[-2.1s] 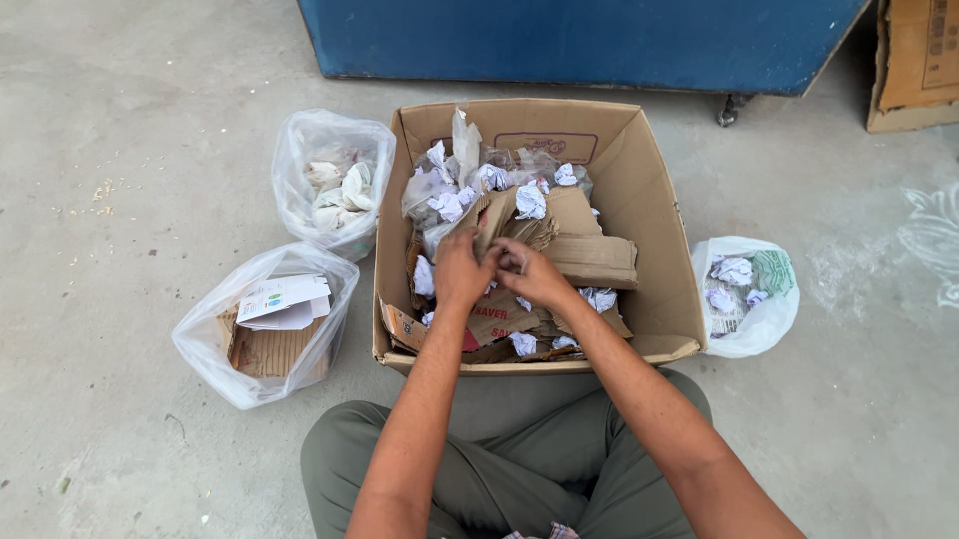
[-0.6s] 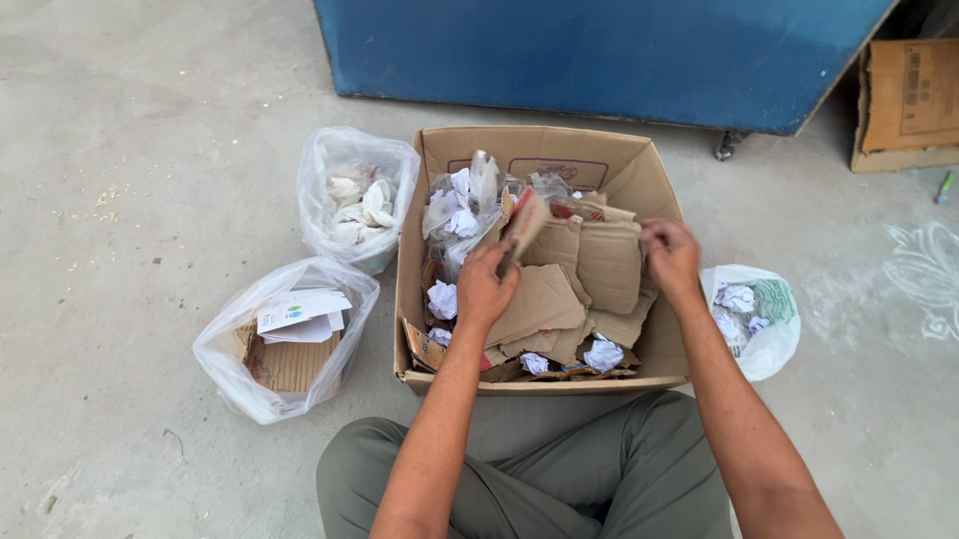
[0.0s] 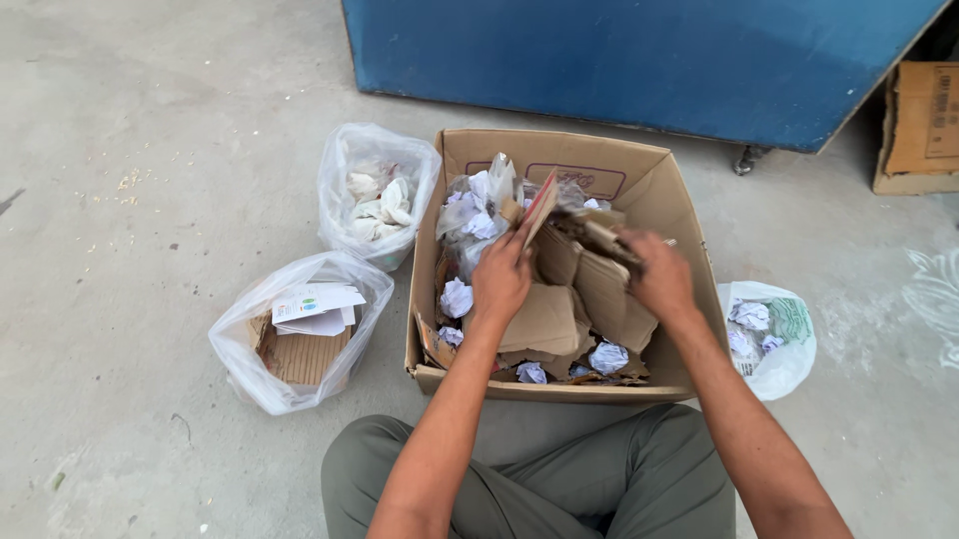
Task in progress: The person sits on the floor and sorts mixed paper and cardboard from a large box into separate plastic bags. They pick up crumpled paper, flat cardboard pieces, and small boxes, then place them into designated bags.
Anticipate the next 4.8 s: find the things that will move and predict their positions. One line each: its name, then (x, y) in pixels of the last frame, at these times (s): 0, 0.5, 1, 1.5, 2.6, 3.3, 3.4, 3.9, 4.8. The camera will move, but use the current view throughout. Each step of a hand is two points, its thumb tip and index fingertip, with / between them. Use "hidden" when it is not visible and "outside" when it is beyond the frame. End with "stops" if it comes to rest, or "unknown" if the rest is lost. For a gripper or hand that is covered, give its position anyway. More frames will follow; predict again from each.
black toy pistol: hidden hidden hidden hidden hidden (554, 245) (552, 247) (546, 242) (390, 194)
large cardboard sheet with red SAVER print: (538, 210) (569, 223) (576, 206) stops
bunch of torn brown cardboard pieces: (607, 284) (626, 282) (642, 288) stops
plain ragged cardboard piece: (539, 319) (539, 319) (492, 317) (539, 253) (575, 274) stops
crumpled brown cardboard scraps: hidden (628, 191) (651, 215) stops
left hand: (526, 253)/(525, 223) (535, 260)/(524, 217) (482, 276)/(469, 241) (485, 281)/(471, 255) (484, 276)/(470, 255) (507, 268)/(510, 258) (515, 268)/(525, 265) (536, 291)/(519, 251) (361, 221)/(340, 203)
right hand: (636, 270)/(621, 235) (663, 233)/(659, 211) (520, 336)/(495, 295) (530, 282)/(517, 272) (500, 324)/(497, 317) (595, 241)/(586, 241) (585, 243)/(574, 241) (551, 248)/(544, 248) (390, 196)/(408, 162)

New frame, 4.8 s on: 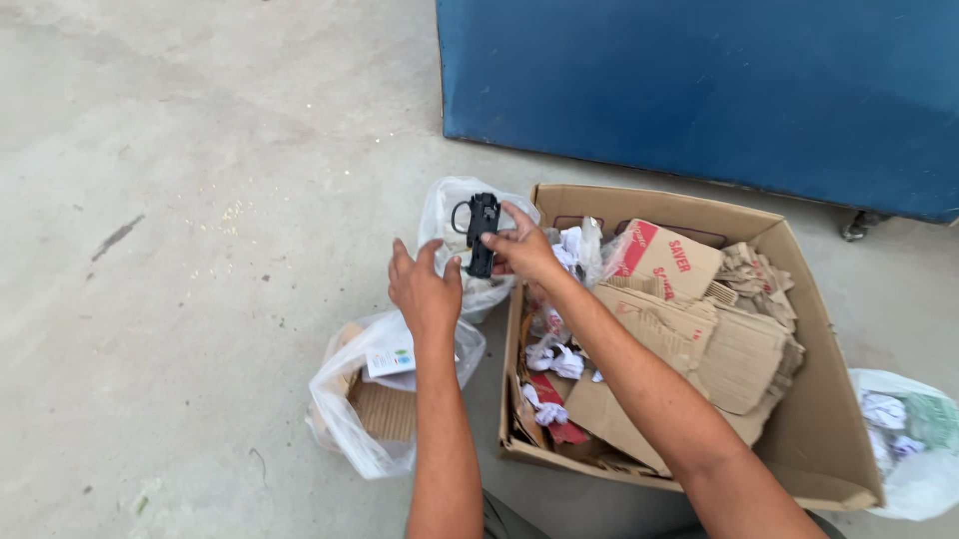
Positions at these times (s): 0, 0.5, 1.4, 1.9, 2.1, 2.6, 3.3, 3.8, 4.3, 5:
black toy pistol: (481, 235) (465, 242) (435, 248) (432, 251) (432, 251) (448, 255) stops
large cardboard sheet with red SAVER print: (664, 264) (664, 264) (664, 264) (664, 264) (664, 264) (664, 264) (664, 264) (604, 298) (573, 324) (573, 324)
bunch of torn brown cardboard pieces: (742, 361) (742, 361) (742, 361) (742, 361) (742, 361) (742, 361) (731, 366) (670, 367) (684, 388) (677, 429)
plain ragged cardboard piece: (659, 326) (659, 326) (659, 326) (659, 326) (659, 326) (659, 326) (639, 326) (606, 332) (626, 334) hidden
left hand: (455, 263)/(436, 244) (429, 280)/(418, 251) (418, 276)/(399, 241) (428, 283)/(405, 247) (432, 285)/(409, 249) (447, 262)/(411, 241) (655, 328)/(639, 292) (632, 321)/(622, 295) (656, 405)/(661, 356) (654, 409)/(651, 369)
right hand: (484, 238)/(502, 204) (466, 249)/(482, 214) (438, 287)/(427, 242) (430, 286)/(423, 253) (430, 287)/(420, 250) (466, 254)/(462, 236) (726, 350)/(755, 307) (700, 419)/(697, 395) (784, 374)/(761, 358) (664, 392)/(649, 386)

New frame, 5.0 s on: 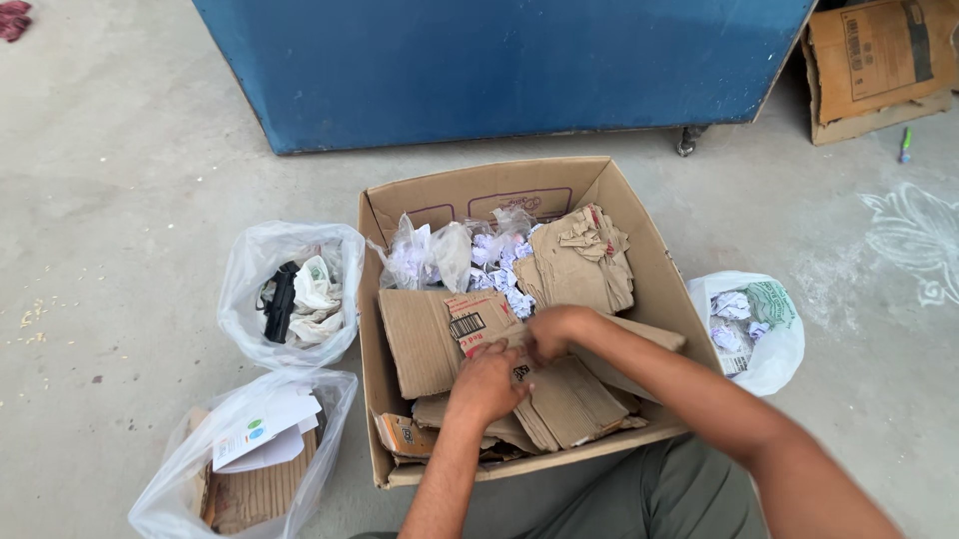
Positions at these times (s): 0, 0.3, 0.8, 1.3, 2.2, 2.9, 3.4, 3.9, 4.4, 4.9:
crumpled white paper ball: hidden hidden hidden (577, 271) (577, 271) (567, 282) (591, 265) (613, 294) (596, 306) (592, 298)
small torn cardboard piece with red SAVER print: hidden hidden hidden (522, 305) (532, 282) stops
bunch of torn brown cardboard pieces: (566, 392) (560, 384) (562, 383) (555, 403) (561, 393) (565, 384) (579, 386) (591, 399) stops
crumpled brown cardboard scraps: (577, 260) (577, 260) (567, 280) (585, 326) (582, 338) stops
left hand: (528, 389)/(519, 349) (533, 404)/(523, 368) (535, 403)/(517, 371) (495, 366)/(474, 330) (501, 353)/(501, 311) (525, 357)/(513, 312) (546, 369)/(535, 317) (561, 345)/(552, 308) (580, 293)/(575, 276) (570, 297)/(565, 273)
right hand: (546, 361)/(535, 358) (509, 268)/(504, 256) (553, 289)/(559, 255) (542, 368)/(530, 353) (554, 393)/(533, 352) (577, 294)/(565, 271) (588, 279)/(584, 253) (606, 310)/(603, 273) (592, 330)/(590, 278) (610, 298)/(597, 267)

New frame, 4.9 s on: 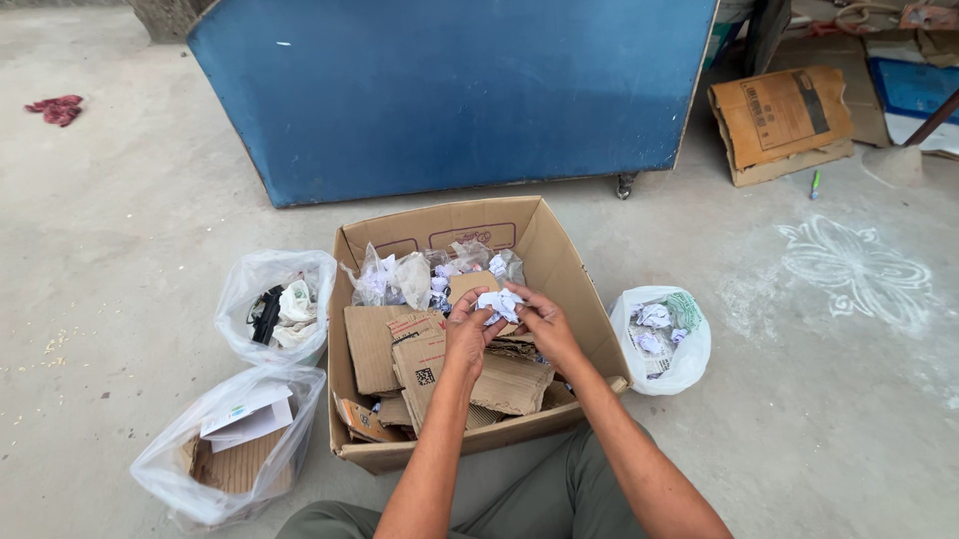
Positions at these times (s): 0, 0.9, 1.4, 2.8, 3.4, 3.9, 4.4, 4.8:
crumpled white paper ball: (501, 304) (508, 342) (510, 342) (651, 317) (652, 323) (657, 319) hidden hidden
left hand: (491, 308)/(487, 289) (493, 341)/(490, 325) (501, 333)/(500, 320) (648, 311)/(638, 301) (630, 320)/(630, 317) (645, 323)/(640, 315) (567, 297)/(559, 290) (473, 337)/(471, 324)
right hand: (517, 304)/(508, 282) (521, 338)/(514, 323) (535, 326)/(526, 327) (672, 336)/(678, 327) (660, 371)/(674, 354) (659, 371)/(667, 347) (621, 320)/(628, 305) (548, 338)/(529, 323)

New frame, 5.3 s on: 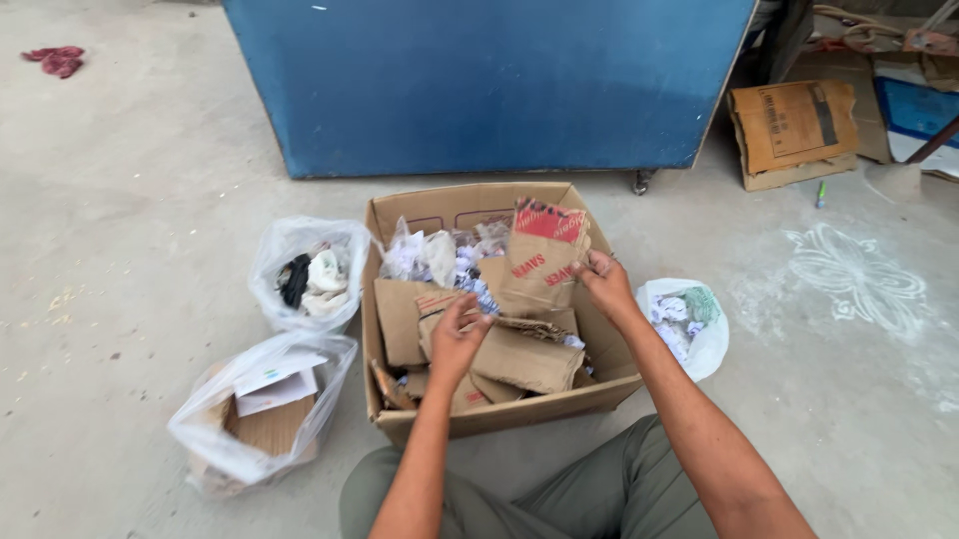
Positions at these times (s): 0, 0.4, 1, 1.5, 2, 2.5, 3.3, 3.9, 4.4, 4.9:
small torn cardboard piece with red SAVER print: (542, 258) (496, 275) (359, 347) (290, 408) (293, 431) (276, 423) hidden hidden hidden hidden
flattened white Pears soap carton: (277, 382) (277, 382) (277, 382) (277, 382) (277, 382) (277, 382) (277, 382) (277, 382) (257, 399) (248, 374)
clear plastic bag of flat cardboard: (264, 413) (264, 413) (264, 413) (264, 413) (271, 395) (257, 387) (250, 395) (231, 404) (239, 410) (230, 408)
left hand: (490, 318)/(476, 293) (465, 310)/(460, 288) (311, 379)/(323, 372) (217, 437)/(199, 423) (197, 406)/(191, 402) (181, 371)/(192, 368) (215, 391)/(208, 363) (180, 422)/(173, 384) (173, 431)/(157, 425) (205, 440)/(143, 424)
right hand: (573, 265)/(568, 261) (531, 276)/(522, 267) (381, 340)/(376, 318) (309, 397)/(309, 371) (311, 416)/(313, 387) (297, 404)/(294, 377) (234, 432)/(231, 418) (213, 438)/(220, 431) (279, 428)/(240, 385) (279, 346)/(247, 336)

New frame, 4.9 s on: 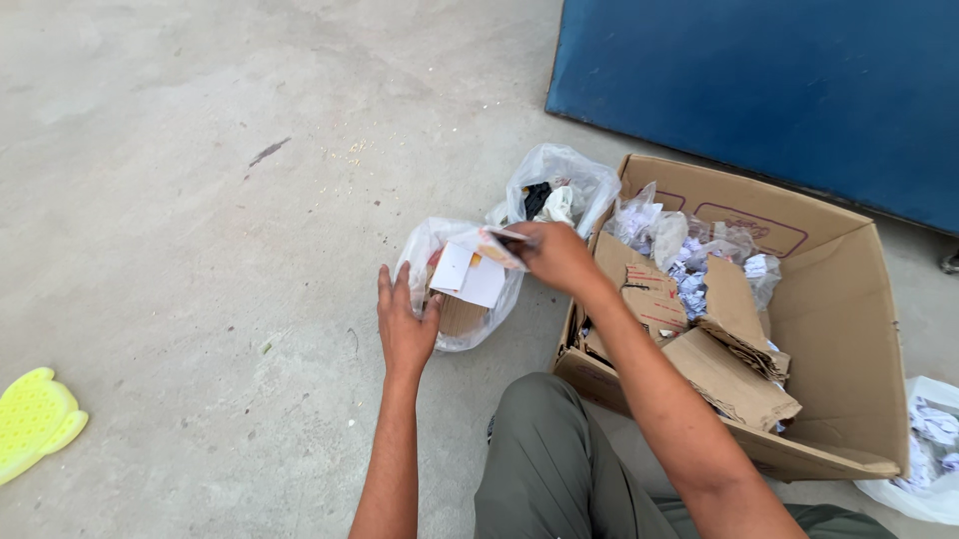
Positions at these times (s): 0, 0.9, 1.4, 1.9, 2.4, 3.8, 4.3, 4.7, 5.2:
flattened white Pears soap carton: (479, 266) (603, 274) (652, 315) (696, 323) (749, 332) (756, 313) (799, 295) (771, 279) (701, 264)
torn white carton flap: hidden hidden hidden hidden hidden (643, 328) (606, 257) (658, 299) (666, 318)
left hand: (437, 301)/(405, 267) (535, 272)/(539, 265) (594, 291)/(594, 269) (632, 308)/(646, 295) (653, 315)/(669, 304) (664, 296)/(667, 283) (603, 242)/(600, 240) (651, 285)/(635, 240) (659, 299)/(654, 279)
right hand: (519, 255)/(499, 235) (687, 247)/(664, 236) (664, 356)/(678, 286) (720, 293)/(722, 264) (686, 339)/(690, 305) (712, 333)/(729, 324) (740, 335)/(740, 334) (820, 275)/(832, 270) (725, 305)/(721, 286)

